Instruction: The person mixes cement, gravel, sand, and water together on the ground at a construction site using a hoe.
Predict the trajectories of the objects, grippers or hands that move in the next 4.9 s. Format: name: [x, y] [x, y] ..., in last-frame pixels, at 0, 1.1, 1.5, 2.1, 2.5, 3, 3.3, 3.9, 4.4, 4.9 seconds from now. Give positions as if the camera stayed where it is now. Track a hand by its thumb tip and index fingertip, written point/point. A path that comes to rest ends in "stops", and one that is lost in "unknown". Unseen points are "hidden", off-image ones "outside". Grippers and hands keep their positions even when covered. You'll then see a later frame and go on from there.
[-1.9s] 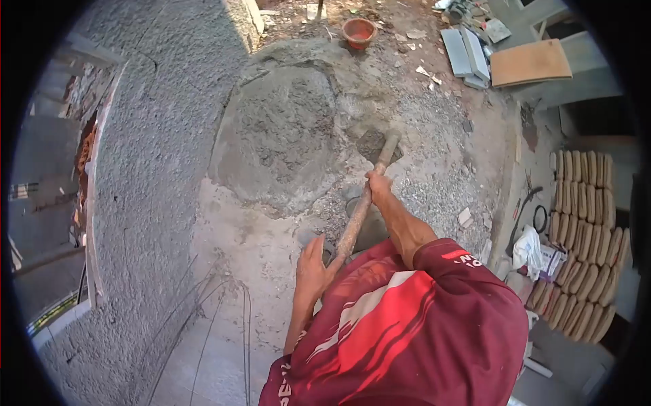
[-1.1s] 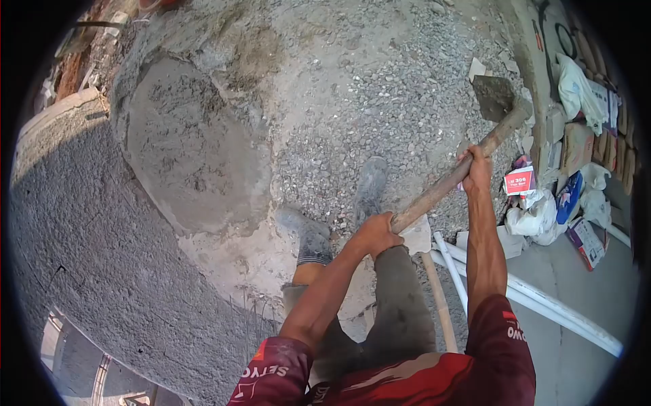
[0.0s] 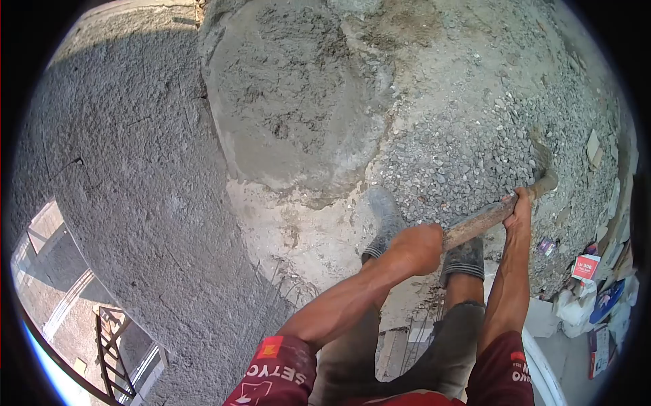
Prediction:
wooden-handled hoe: [506, 207] [565, 225] [489, 236] [380, 202] [575, 193] [456, 204] [300, 203] [565, 175] [406, 188] [440, 205]
left hand: [434, 256]/[428, 240] [510, 266]/[508, 252] [412, 270]/[411, 257] [288, 296]/[278, 287] [516, 230]/[514, 218] [353, 239]/[351, 229] [250, 319]/[236, 313] [494, 222]/[491, 207] [305, 267]/[296, 254] [337, 289]/[328, 280]
right hand: [517, 185]/[514, 188] [570, 204]/[567, 206] [503, 209]/[497, 211] [354, 217]/[360, 209] [584, 169]/[582, 172] [465, 184]/[459, 186] [288, 211]/[304, 209] [566, 153]/[564, 155] [400, 175]/[405, 180] [425, 207]/[431, 206]

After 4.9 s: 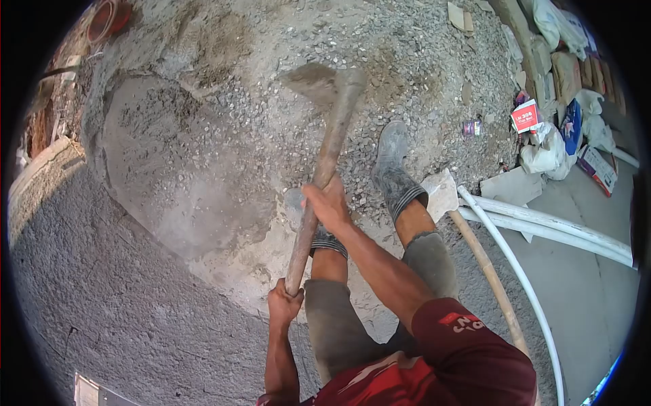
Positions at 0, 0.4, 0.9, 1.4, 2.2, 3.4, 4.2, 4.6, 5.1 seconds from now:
wooden-handled hoe: [325, 171] [412, 154] [233, 234] [383, 149] [210, 232] [272, 232] [371, 226] [226, 247] [368, 225]
left hand: [301, 291]/[290, 288] [364, 233]/[359, 223] [196, 328]/[189, 324] [338, 241]/[331, 232] [195, 335]/[186, 331] [215, 299]/[212, 298] [298, 263]/[298, 256] [180, 336]/[174, 330] [308, 283]/[303, 275]
right hand: [307, 185]/[316, 179] [410, 133]/[412, 138] [223, 229]/[228, 227] [378, 134]/[381, 131] [202, 229]/[214, 226] [271, 211]/[272, 212] [379, 207]/[379, 207] [214, 242]/[217, 242] [369, 210]/[369, 211]

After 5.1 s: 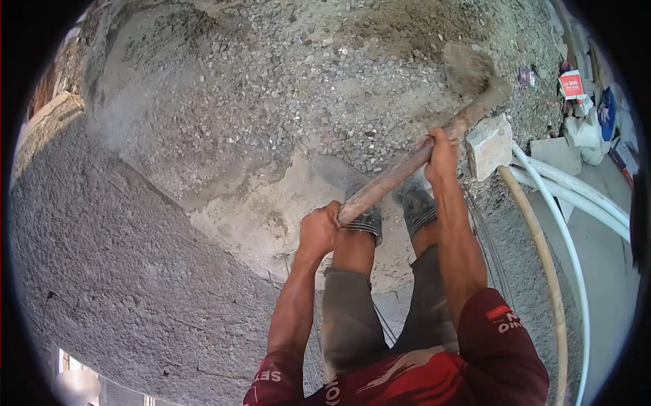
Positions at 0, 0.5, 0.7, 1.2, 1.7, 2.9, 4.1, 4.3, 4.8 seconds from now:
wooden-handled hoe: [431, 147] [334, 174] [246, 175] [419, 102] [315, 130] outside outside outside [273, 117]
left hand: [343, 227]/[336, 216] [226, 221]/[230, 213] [152, 263]/[151, 259] [329, 207]/[323, 196] [233, 229]/[229, 221] [401, 27]/[393, 22] [405, 86]/[390, 80] [381, 35]/[370, 31] [250, 266]/[237, 267]
right hand: [432, 129]/[431, 130] [346, 153]/[347, 161] [245, 156]/[245, 160] [415, 85]/[419, 88] [322, 104]/[324, 109] outside outside outside [256, 122]/[268, 125]

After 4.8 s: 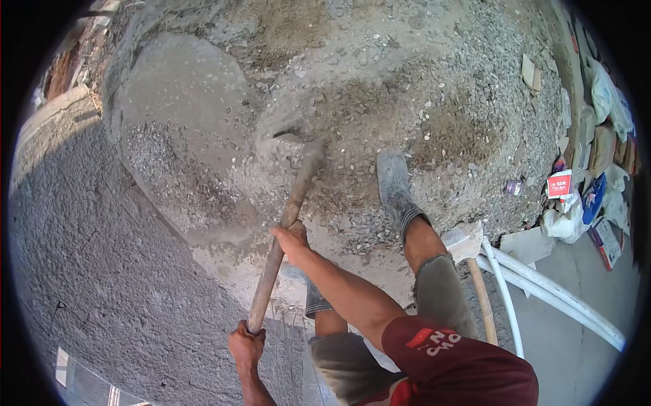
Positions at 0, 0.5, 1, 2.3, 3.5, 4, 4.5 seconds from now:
wooden-handled hoe: [286, 225] [485, 128] [362, 167] [311, 146] [300, 215] [247, 206] [371, 149]
left hand: [260, 332]/[251, 331] [410, 197]/[403, 186] [285, 234]/[287, 225] [219, 211]/[220, 208] [219, 271]/[219, 264] [228, 308]/[221, 303] [287, 210]/[291, 200]
right hand: [273, 229]/[281, 227] [486, 109]/[489, 111] [380, 133]/[379, 134] [327, 117]/[328, 118] [317, 182]/[320, 179] [231, 212]/[243, 200] [391, 120]/[397, 125]

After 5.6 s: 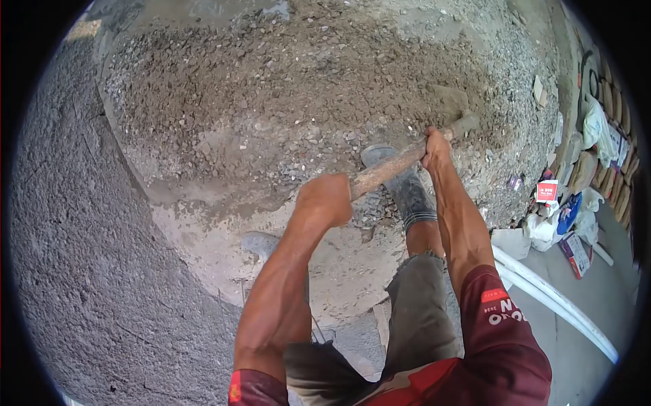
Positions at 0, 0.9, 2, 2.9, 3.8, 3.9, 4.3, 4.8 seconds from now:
wooden-handled hoe: [420, 149] [467, 100] [267, 97] [246, 108] [552, 219] [558, 219] [583, 218] [592, 207]
left hand: [339, 202]/[337, 195] [379, 198]/[370, 185] [218, 256]/[202, 249] [132, 233]/[128, 221] [263, 346]/[255, 346] [266, 350]/[255, 346] [198, 316]/[198, 297] unknown
right hand: [427, 130]/[422, 133] [461, 85]/[464, 88] [245, 87]/[264, 82] [250, 90]/[259, 99] [547, 205]/[541, 208] unknown

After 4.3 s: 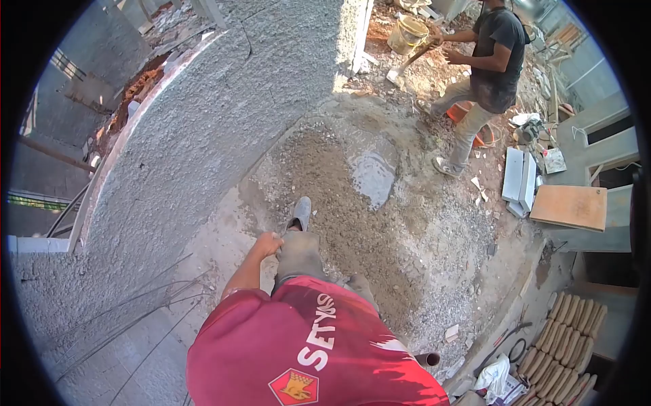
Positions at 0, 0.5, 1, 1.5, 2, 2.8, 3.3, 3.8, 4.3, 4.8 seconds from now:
wooden-handled hoe: [425, 359] [416, 316] [416, 284] [397, 235] [375, 193] [343, 137] [327, 164] [328, 134] [325, 172] [332, 123]
left hand: [283, 244]/[279, 241] [207, 79]/[195, 71] [205, 79]/[191, 73] [202, 78]/[187, 72] [218, 73]/[199, 63] [317, 160]/[314, 161] [296, 193]/[290, 195] [314, 159]/[311, 160] [297, 203]/[292, 205] [317, 149]/[315, 151]
right hand: [422, 364]/[417, 365] [411, 337]/[407, 339] [419, 286]/[414, 287] [411, 223]/[406, 224] [382, 181]/[379, 184] [342, 135]/[345, 140] [322, 153]/[329, 160] [327, 131]/[331, 136] [319, 163]/[324, 170] [333, 119]/[336, 124]

